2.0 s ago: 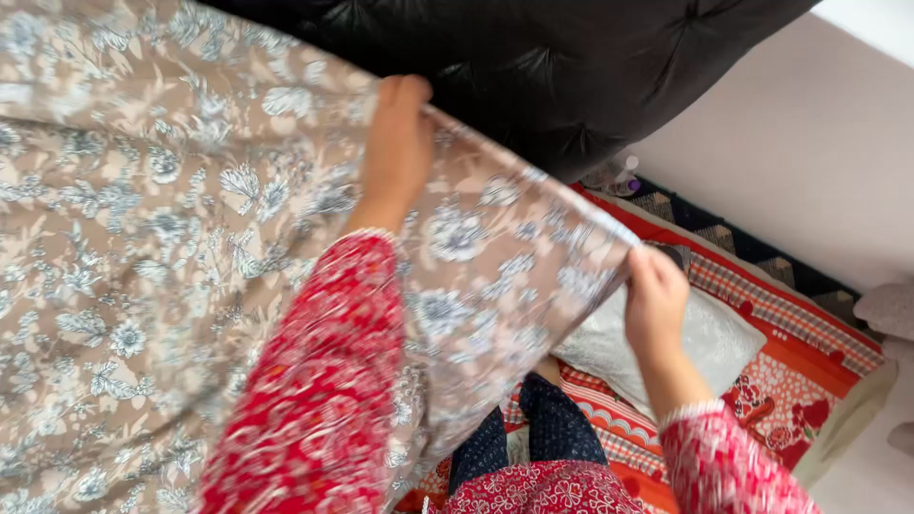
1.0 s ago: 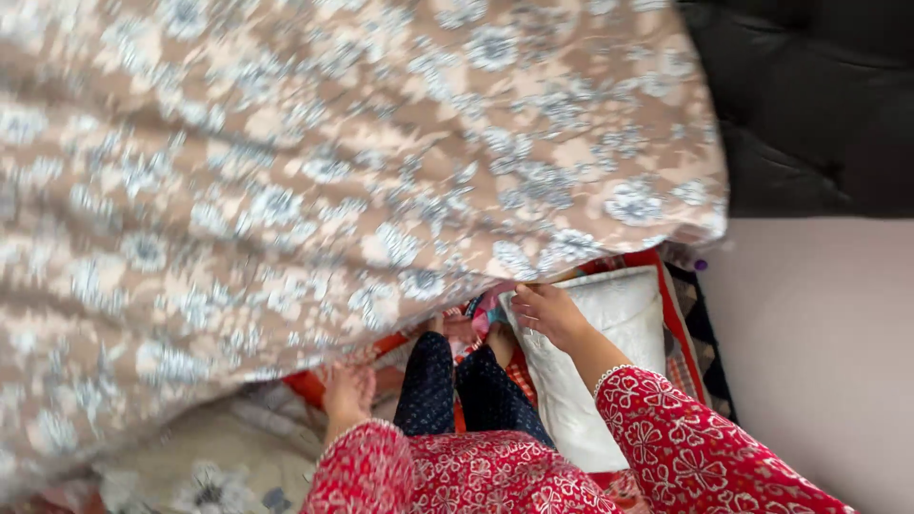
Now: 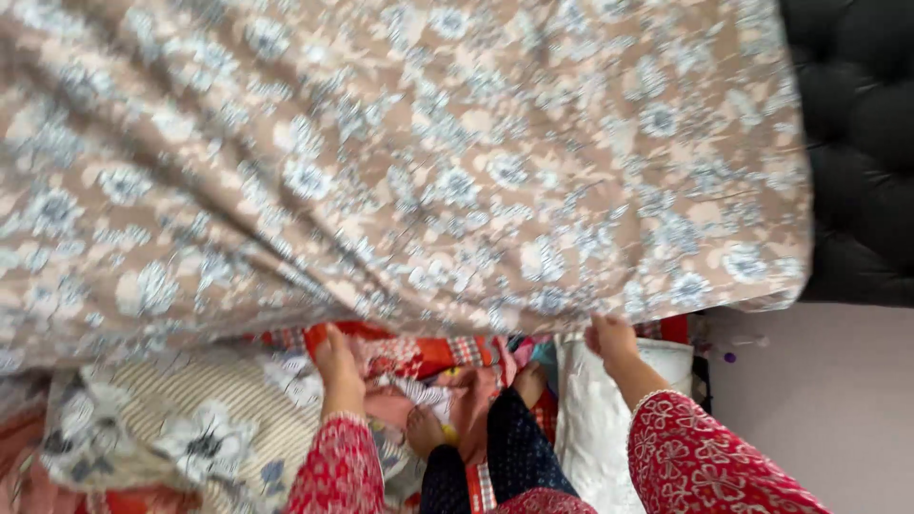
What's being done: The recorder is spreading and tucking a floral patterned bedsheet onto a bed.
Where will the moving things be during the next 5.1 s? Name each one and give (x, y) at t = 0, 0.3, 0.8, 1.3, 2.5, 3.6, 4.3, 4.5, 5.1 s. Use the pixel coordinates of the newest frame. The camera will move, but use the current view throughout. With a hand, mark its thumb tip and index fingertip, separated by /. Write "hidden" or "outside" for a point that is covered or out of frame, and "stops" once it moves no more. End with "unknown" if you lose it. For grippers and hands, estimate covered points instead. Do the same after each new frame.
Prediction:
beige floral bedsheet: (400, 157) (374, 204) (304, 229) (237, 158) (219, 242) (200, 207) (161, 87) stops
left hand: (329, 327)/(348, 338) (294, 299)/(300, 303) (258, 292)/(266, 301) (222, 340)/(238, 349) (115, 309)/(132, 325) (31, 375)/(41, 372) outside outside outside
right hand: (592, 313)/(591, 323) (526, 295)/(534, 295) (481, 275)/(491, 276) (473, 298)/(468, 281) (337, 302)/(347, 296) (334, 302)/(346, 293) unknown

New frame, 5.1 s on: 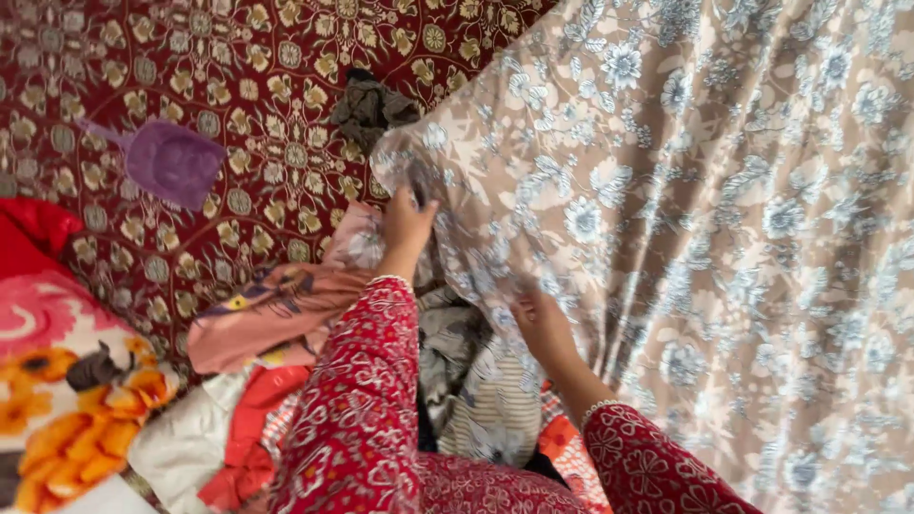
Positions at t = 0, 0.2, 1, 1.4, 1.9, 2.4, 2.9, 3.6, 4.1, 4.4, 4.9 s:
beige floral bedsheet: (700, 228) (646, 212) (582, 140) (627, 120) (748, 137) (829, 232) stops
left hand: (434, 202)/(409, 188) (427, 169)/(424, 160) (328, 74)/(331, 83) (353, 66)/(348, 60) (442, 132)/(465, 90) (489, 242)/(485, 237) outside outside unknown
right hand: (513, 306)/(522, 300) (484, 274)/(509, 276) (417, 249)/(424, 251) (439, 219)/(449, 213) (470, 213)/(486, 193) (593, 409)/(595, 394) outside outside outside unknown

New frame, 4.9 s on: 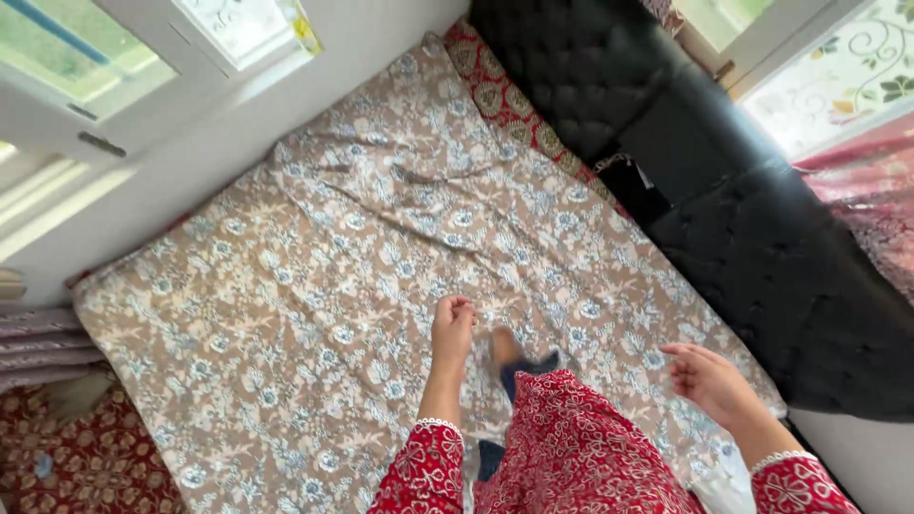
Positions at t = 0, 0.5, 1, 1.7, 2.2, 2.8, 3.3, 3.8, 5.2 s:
beige floral bedsheet: (386, 293) (386, 293) (386, 293) (398, 135) (396, 89) (403, 80) (389, 104) (391, 104) (518, 244)
left hand: (469, 308)/(468, 302) (401, 149)/(402, 151) (398, 58)/(392, 66) (483, 120)/(471, 143) (463, 79)/(459, 81) (472, 75)/(469, 74) (476, 63)/(473, 58) (486, 63)/(480, 56) (596, 187)/(593, 184)
right hand: (681, 354)/(663, 352) (596, 121)/(587, 128) outside/(519, 4) (446, 74)/(450, 75) (459, 24)/(460, 25) (463, 16)/(464, 20) outside outside (548, 133)/(546, 133)

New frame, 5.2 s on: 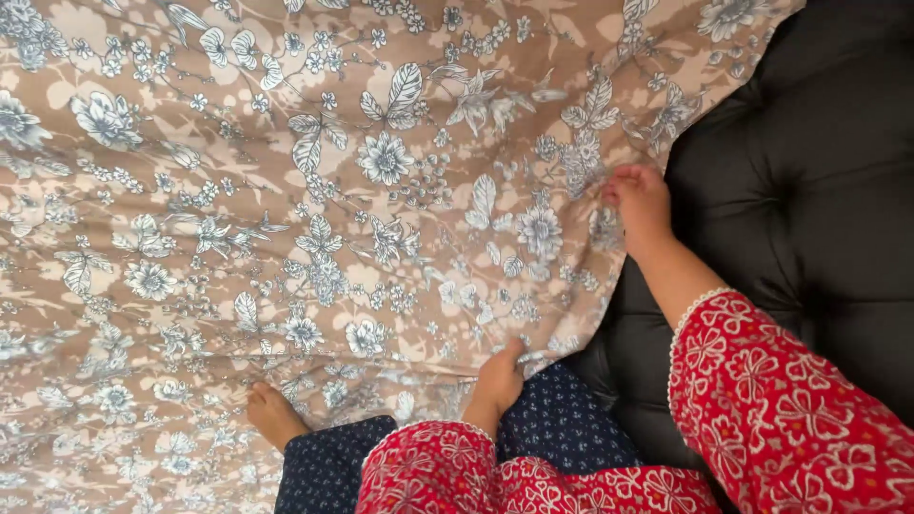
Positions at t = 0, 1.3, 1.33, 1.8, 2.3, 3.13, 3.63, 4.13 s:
beige floral bedsheet: (314, 228) outside outside outside outside outside outside outside
left hand: (516, 360)/(519, 345) (81, 78)/(66, 71) (79, 77)/(65, 70) outside outside outside outside outside
right hand: (610, 184)/(610, 173) (418, 171)/(431, 135) (416, 175)/(433, 135) (436, 167)/(445, 164) outside outside (561, 95)/(557, 101) (654, 60)/(650, 58)

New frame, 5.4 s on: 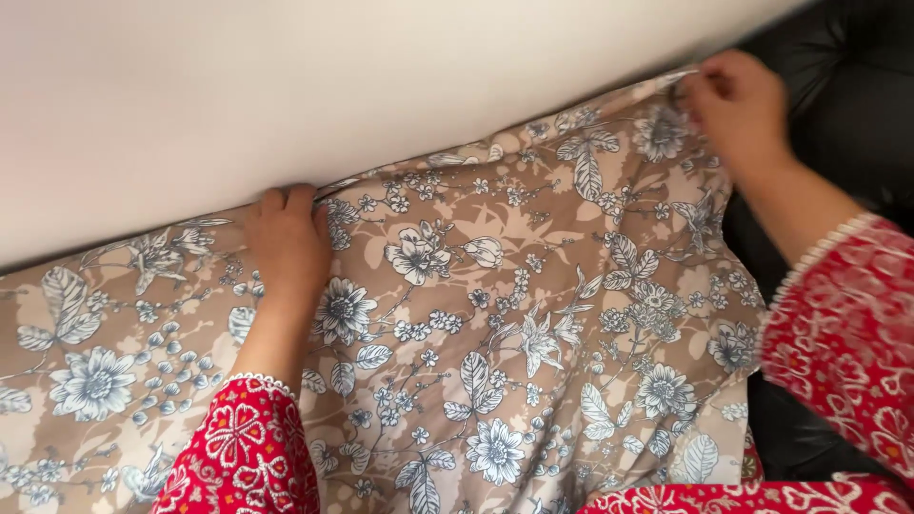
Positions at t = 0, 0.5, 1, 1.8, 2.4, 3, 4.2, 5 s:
beige floral bedsheet: (443, 328) (420, 404) (422, 364) (436, 316) (440, 308) (434, 310) (409, 327) (415, 325)
left hand: (323, 210)/(310, 188) (261, 326)/(234, 325) (235, 252)/(213, 231) (322, 204)/(300, 185) (326, 191)/(300, 199) (319, 186)/(295, 200) (304, 189)/(285, 198) (304, 188)/(286, 197)

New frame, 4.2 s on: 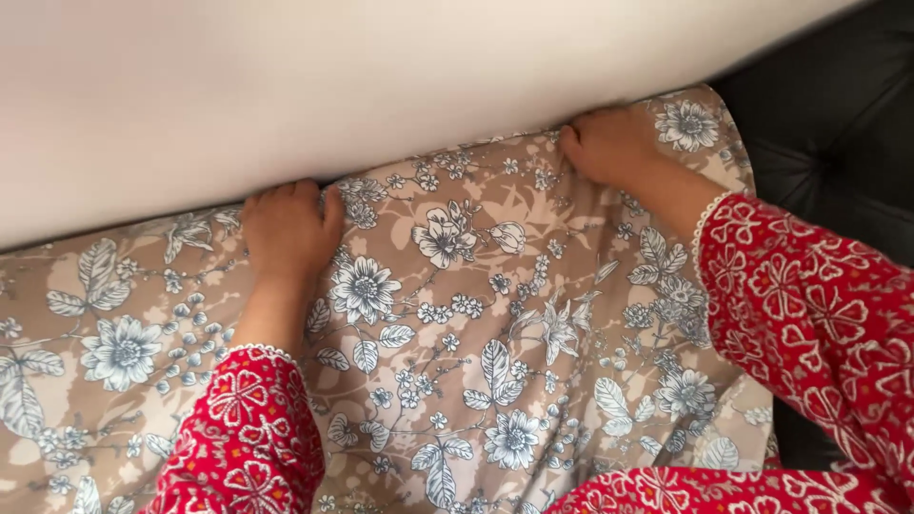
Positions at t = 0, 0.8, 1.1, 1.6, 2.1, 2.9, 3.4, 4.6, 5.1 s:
beige floral bedsheet: (428, 328) (435, 328) (435, 326) (442, 329) (428, 337) (273, 440) outside outside outside
left hand: (331, 188)/(311, 196) (332, 188)/(313, 195) (333, 188)/(315, 196) (330, 192)/(314, 197) (329, 196)/(312, 201) (187, 245)/(164, 241) (8, 499)/outside outside outside
right hand: (566, 133)/(579, 141) (640, 122)/(653, 106) (754, 80)/(744, 87) (700, 114)/(695, 117) (647, 121)/(669, 112) (325, 242)/(335, 206) (318, 273)/(339, 239) (268, 392)/(293, 365) (85, 319)/(103, 313)

